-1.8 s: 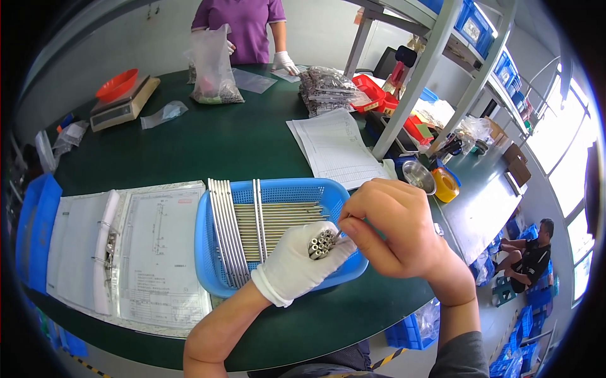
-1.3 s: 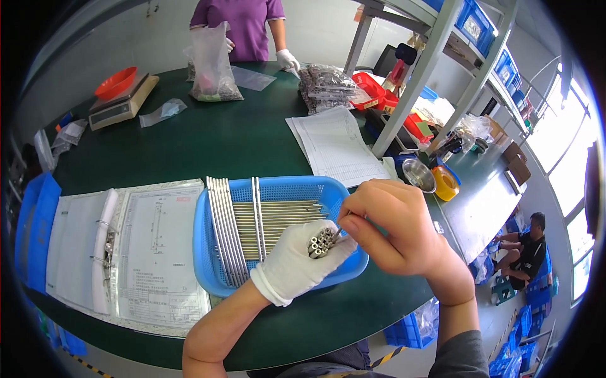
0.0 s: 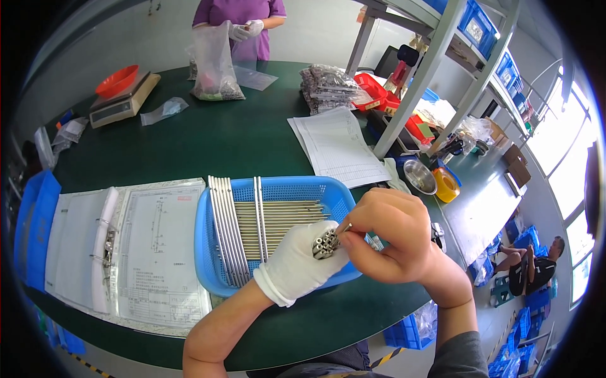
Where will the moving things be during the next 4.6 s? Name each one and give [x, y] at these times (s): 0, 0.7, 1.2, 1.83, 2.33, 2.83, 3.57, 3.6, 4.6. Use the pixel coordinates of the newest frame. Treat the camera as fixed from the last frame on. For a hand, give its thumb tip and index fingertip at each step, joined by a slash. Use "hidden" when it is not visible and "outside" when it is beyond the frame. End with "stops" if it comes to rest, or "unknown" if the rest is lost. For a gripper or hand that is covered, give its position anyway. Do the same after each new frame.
right hand: [352, 232]/[354, 232] [353, 224]/[362, 222] [352, 228]/[351, 228] [349, 226]/[346, 228] [350, 228]/[355, 222] [352, 232]/[358, 227] [351, 241]/[357, 237] [350, 243]/[355, 239] [345, 235]/[355, 233]

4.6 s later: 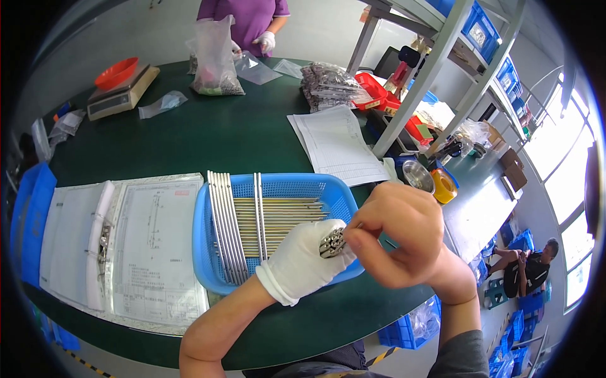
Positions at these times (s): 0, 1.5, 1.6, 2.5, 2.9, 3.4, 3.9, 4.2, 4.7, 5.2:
thin metal gauge pin: [347, 232] [336, 224] [384, 198] [416, 169] [424, 160] [422, 154] [420, 153] [409, 150] [417, 153] [411, 138]
bundle of metal tubes: [331, 244] [334, 239] [329, 233] [254, 218] [233, 227] [220, 231] [243, 204] stops
bundle of metal tubes: hidden hidden hidden hidden hidden [371, 233] [370, 227] [372, 225] [367, 232] [358, 239]
left hand: [357, 249]/[349, 247] [359, 241]/[356, 234] [357, 229]/[343, 244] [254, 176]/[244, 166] [240, 201]/[215, 154] [227, 202]/[210, 153] [280, 261]/[297, 234] [282, 259]/[296, 232] [276, 262]/[292, 243] [274, 265]/[284, 248]
right hand: [350, 232]/[361, 229] [347, 220]/[349, 221] [402, 191]/[398, 194] unknown

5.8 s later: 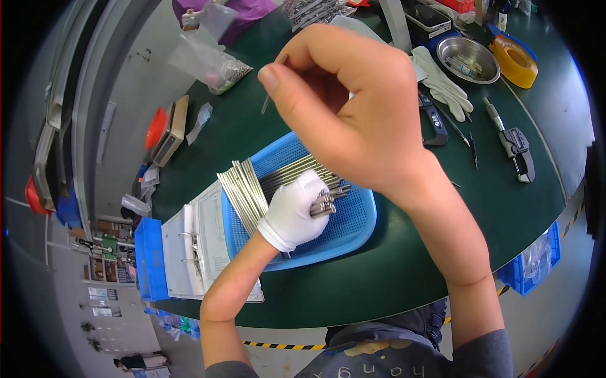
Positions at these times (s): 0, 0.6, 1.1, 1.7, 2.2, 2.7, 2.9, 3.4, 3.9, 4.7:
thin metal gauge pin: [269, 94] [270, 91] [276, 105] [265, 203] [273, 210] [261, 213] [262, 210] [261, 208] stops
bundle of metal tubes: [317, 205] [235, 220] [110, 275] [219, 243] [236, 240] [233, 238] [227, 238] [233, 240] [227, 240] [224, 238]
left hand: [323, 206]/[323, 196] [263, 180]/[238, 179] [313, 211]/[288, 205] [330, 212]/[322, 210] [336, 221]/[327, 206] [335, 228]/[328, 204] [333, 225]/[323, 202] [336, 227]/[325, 201] [332, 226]/[322, 201] [331, 222]/[321, 202]
right hand: [276, 79]/[294, 85] [285, 78]/[304, 79] [282, 92]/[296, 93] [264, 186]/[263, 187] [274, 200]/[272, 193] [273, 214]/[256, 203] [274, 211]/[254, 206] unknown

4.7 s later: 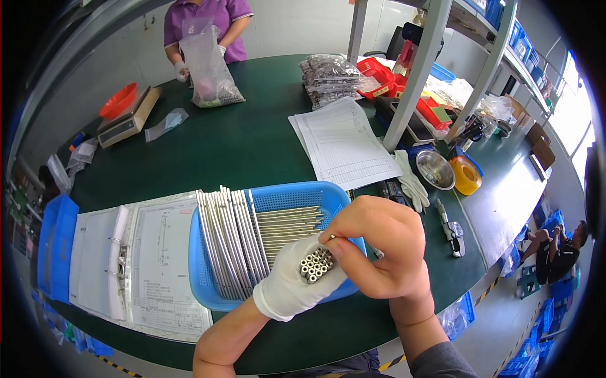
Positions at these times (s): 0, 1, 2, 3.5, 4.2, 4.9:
thin metal gauge pin: [329, 240] [334, 247] [333, 236] [333, 254] [329, 241] [331, 252]
right hand: [340, 245]/[335, 239] [345, 252]/[341, 246] [333, 241]/[332, 233] [337, 259]/[338, 253] [337, 245]/[337, 240] [338, 257]/[339, 251]

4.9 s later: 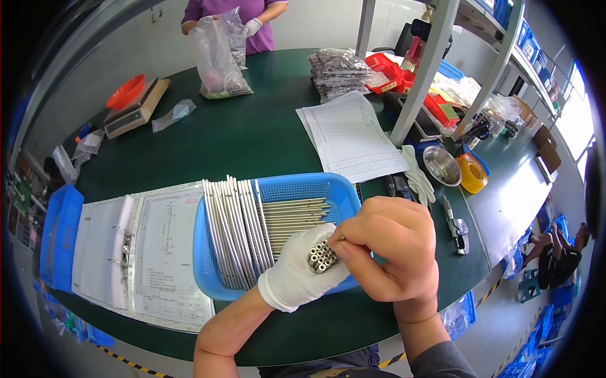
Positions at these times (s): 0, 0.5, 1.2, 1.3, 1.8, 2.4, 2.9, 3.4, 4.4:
right hand: [343, 246]/[345, 240] [344, 241]/[347, 238] [345, 236]/[344, 233] [350, 230]/[351, 225] [346, 237]/[345, 231] [355, 232]/[347, 224] [347, 237]/[341, 232] [339, 234]/[332, 230] [343, 240]/[343, 232]

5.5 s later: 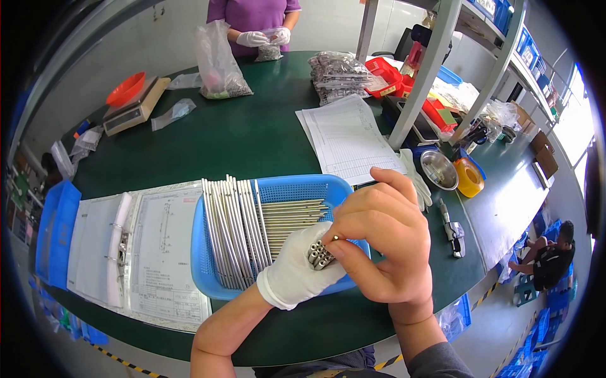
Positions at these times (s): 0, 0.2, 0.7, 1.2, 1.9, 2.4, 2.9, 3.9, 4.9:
thin metal gauge pin: [330, 242] [349, 241] [339, 248] [347, 241] [338, 253] [344, 238] [338, 248] [342, 229] [339, 238]
left hand: [353, 257]/[348, 239] [355, 258]/[352, 238] [355, 257]/[348, 244] [358, 257]/[348, 247] [361, 263]/[351, 250] [360, 257]/[352, 247] [362, 259]/[354, 247] [362, 257]/[361, 235] [361, 260]/[361, 239]
right hand: [341, 244]/[341, 237] [350, 244]/[350, 237] [350, 250]/[350, 244] [347, 249]/[352, 244] [339, 256]/[346, 249] [345, 248]/[347, 242] [342, 253]/[344, 247] [345, 236]/[347, 229] [336, 247]/[335, 237]

